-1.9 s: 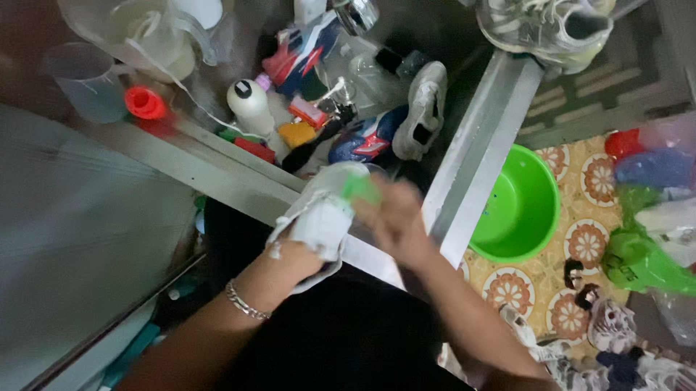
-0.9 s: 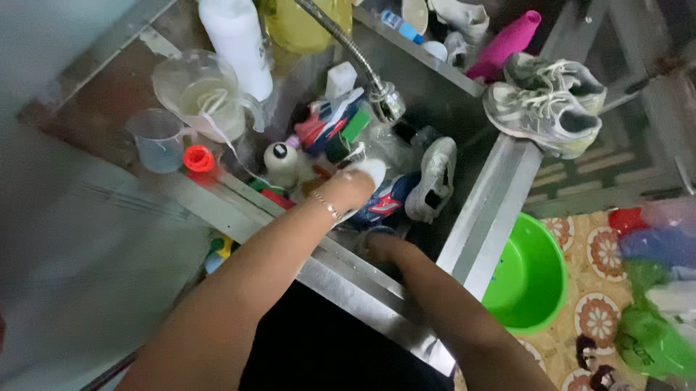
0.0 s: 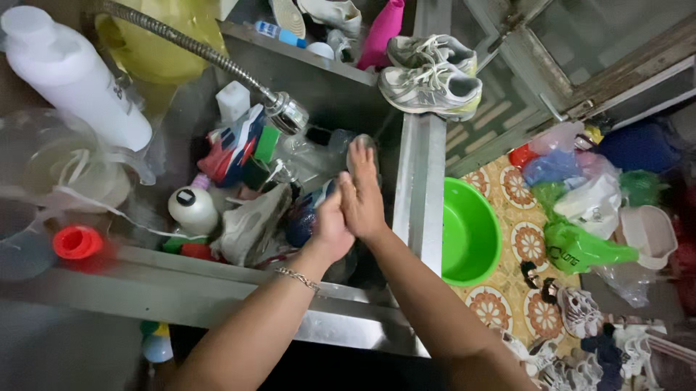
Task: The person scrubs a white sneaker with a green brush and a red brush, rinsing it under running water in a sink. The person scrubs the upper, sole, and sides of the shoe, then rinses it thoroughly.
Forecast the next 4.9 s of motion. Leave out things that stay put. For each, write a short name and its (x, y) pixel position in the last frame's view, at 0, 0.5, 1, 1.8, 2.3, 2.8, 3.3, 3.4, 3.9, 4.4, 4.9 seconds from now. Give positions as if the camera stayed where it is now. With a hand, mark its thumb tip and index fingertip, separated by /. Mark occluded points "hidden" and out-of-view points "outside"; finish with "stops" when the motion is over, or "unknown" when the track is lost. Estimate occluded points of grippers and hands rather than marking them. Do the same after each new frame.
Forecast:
clear plastic bottle: (312, 160) (312, 160) (312, 160) (312, 160) (303, 163) (305, 149) (327, 161) (348, 169) (407, 183) (402, 200) (391, 205)
bunched white shoelace: hidden hidden hidden (319, 197) hidden hidden hidden hidden (352, 215) hidden hidden
left hand: (346, 171)/(365, 169) (317, 174)/(352, 176) (318, 172)/(345, 163) (310, 167)/(317, 166) (269, 167)/(294, 188) (289, 165)/(315, 195) (331, 154)/(311, 166) (349, 161)/(340, 165) (377, 194)/(372, 201) (316, 167)/(323, 179) (388, 242)/(385, 216)
right hand: (345, 179)/(353, 146) (331, 194)/(332, 159) (321, 218)/(316, 181) (351, 138)/(371, 117) (308, 160)/(311, 157) (290, 161)/(289, 138) (356, 201)/(344, 142) (366, 209)/(360, 143) (423, 180)/(449, 169) (393, 199)/(413, 178) (378, 217)/(399, 184)

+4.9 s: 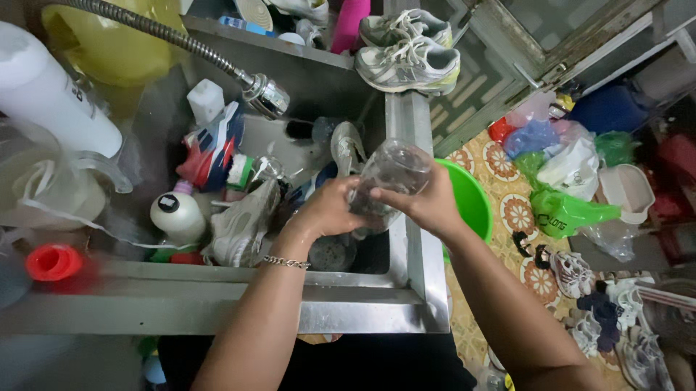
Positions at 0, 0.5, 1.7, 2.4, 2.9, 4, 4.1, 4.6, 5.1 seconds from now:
clear plastic bottle: (386, 182) (378, 188) (360, 186) stops
bunched white shoelace: hidden hidden hidden hidden (321, 198) (317, 181) (317, 181) (293, 182) (306, 174)
left hand: (387, 222)/(381, 197) (363, 215)/(360, 203) (282, 150)/(323, 129) (288, 168)/(316, 146) (284, 161)/(306, 141) (315, 168)/(327, 158) (321, 165)/(327, 164) (307, 172)/(300, 193) (286, 165)/(308, 143)
right hand: (374, 198)/(391, 162) (364, 189)/(384, 166) (306, 196)/(298, 157) (321, 184)/(319, 143) (314, 197)/(307, 162) (312, 176)/(306, 134) (320, 176)/(323, 136) (389, 208)/(384, 193) (397, 199)/(388, 183)

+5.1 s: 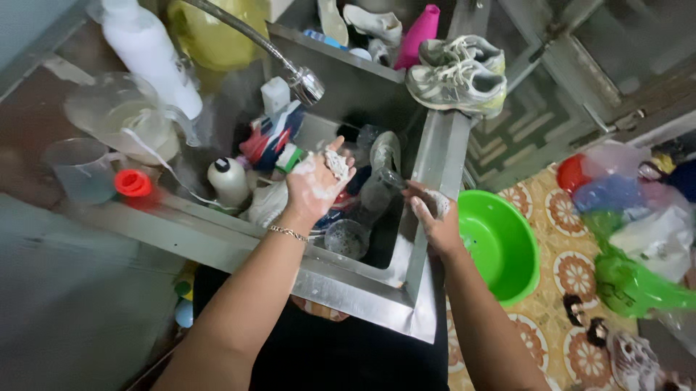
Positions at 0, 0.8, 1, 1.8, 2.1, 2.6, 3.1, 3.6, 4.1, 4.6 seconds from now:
white sneaker: (269, 203) (269, 203) (269, 203) (283, 194) (288, 195) (290, 191) (252, 188) (252, 194) stops
bunched white shoelace: (337, 164) (87, 71) (63, 46) (120, 115) stops
left hand: (318, 148)/(342, 135) (116, 110)/(121, 97) (85, 87)/(79, 74) (289, 178)/(310, 161) (280, 209)/(266, 204) (299, 205)/(283, 190) (246, 207)/(243, 204) (250, 230)/(237, 246) (259, 235)/(243, 247) (280, 244)/(240, 228)
right hand: (412, 200)/(408, 185) (413, 197)/(407, 189) (411, 199)/(406, 193) (406, 201)/(400, 197) (402, 200)/(398, 195) (403, 199)/(399, 195) (382, 200)/(384, 197) (274, 162)/(290, 160) (269, 149)/(290, 141) (345, 249)/(346, 238)

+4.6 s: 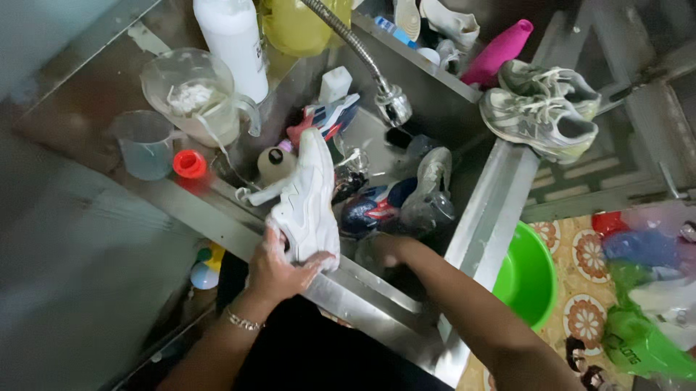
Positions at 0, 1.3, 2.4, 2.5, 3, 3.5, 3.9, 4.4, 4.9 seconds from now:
white sneaker: (308, 204) (362, 244) (360, 228) (372, 235) (364, 228) (368, 239) (421, 262) (420, 261) (400, 252)
green scrub brush: hidden (406, 276) (400, 282) (421, 256) (404, 279) (397, 284) (446, 273) (406, 303) (441, 292)
left hand: (321, 256)/(283, 230) (385, 288)/(385, 278) (384, 286)/(386, 272) (387, 291)/(389, 275) (387, 292)/(386, 274) (393, 283)/(389, 278) (392, 255)/(413, 241) (396, 287)/(407, 297) (381, 265)/(399, 259)
right hand: (374, 261)/(375, 247) (416, 254)/(418, 264) (404, 252)/(408, 265) (428, 232)/(430, 245) (409, 251)/(413, 264) (400, 259)/(407, 273) (466, 251)/(459, 265) (414, 280)/(417, 292) (466, 263)/(458, 281)

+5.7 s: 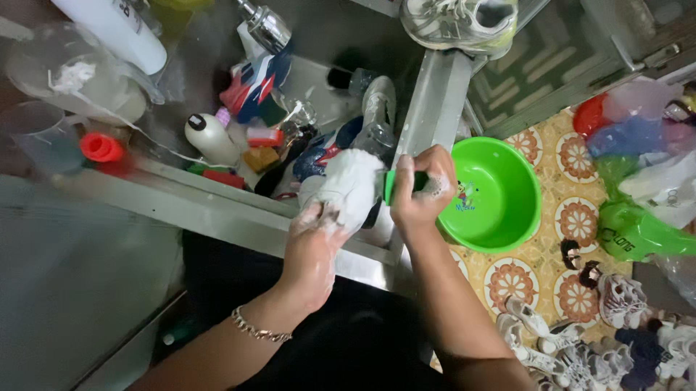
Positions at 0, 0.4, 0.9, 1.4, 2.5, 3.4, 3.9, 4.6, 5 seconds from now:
white sneaker: (344, 195) (337, 186) (330, 191) (339, 184) (325, 222) (335, 218) (330, 218) (331, 231) (304, 215)
green scrub brush: (395, 185) (338, 232) (367, 199) (442, 168) (349, 197) (354, 204) (337, 231) (362, 209) (371, 185)
left hand: (337, 202)/(340, 185) (327, 204)/(335, 191) (325, 202)/(341, 196) (322, 192)/(325, 179) (326, 269)/(316, 243) (347, 275)/(331, 241) (344, 278)/(332, 249) (335, 294)/(318, 275) (280, 294)/(308, 255)
right hand: (408, 156)/(412, 177) (349, 201)/(355, 218) (378, 169)/(379, 187) (462, 147)/(458, 159) (345, 180)/(353, 184) (354, 180)/(362, 192) (335, 209)/(345, 215) (364, 181)/(370, 191) (380, 151)/(380, 162)

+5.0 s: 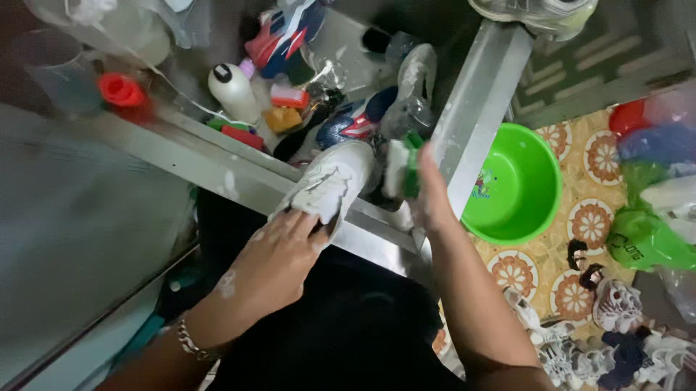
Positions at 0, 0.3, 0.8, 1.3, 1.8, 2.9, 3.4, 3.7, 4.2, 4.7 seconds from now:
white sneaker: (328, 190) (319, 190) (313, 200) (304, 205) (304, 207) (303, 210) (295, 209) (287, 208) (285, 209) (291, 207)
green scrub brush: (403, 167) (334, 202) (341, 249) hidden hidden (340, 141) (314, 188) (318, 184) (323, 181) (359, 145)
left hand: (296, 268)/(328, 232) (326, 281)/(327, 250) (329, 255)/(313, 251) (270, 251)/(261, 246) (270, 266)/(261, 256) (288, 234)/(281, 221) (292, 231)/(286, 214) (293, 231)/(287, 212) (298, 230)/(294, 208) (296, 233)/(293, 208)
right hand: (424, 132)/(413, 143) (310, 215)/(321, 201) (304, 281)/(319, 258) (346, 199)/(350, 170) (339, 175)/(351, 174) (342, 166)/(335, 152) (320, 217)/(313, 194) (319, 212)/(318, 190) (327, 209)/(323, 194) (357, 171)/(357, 151)

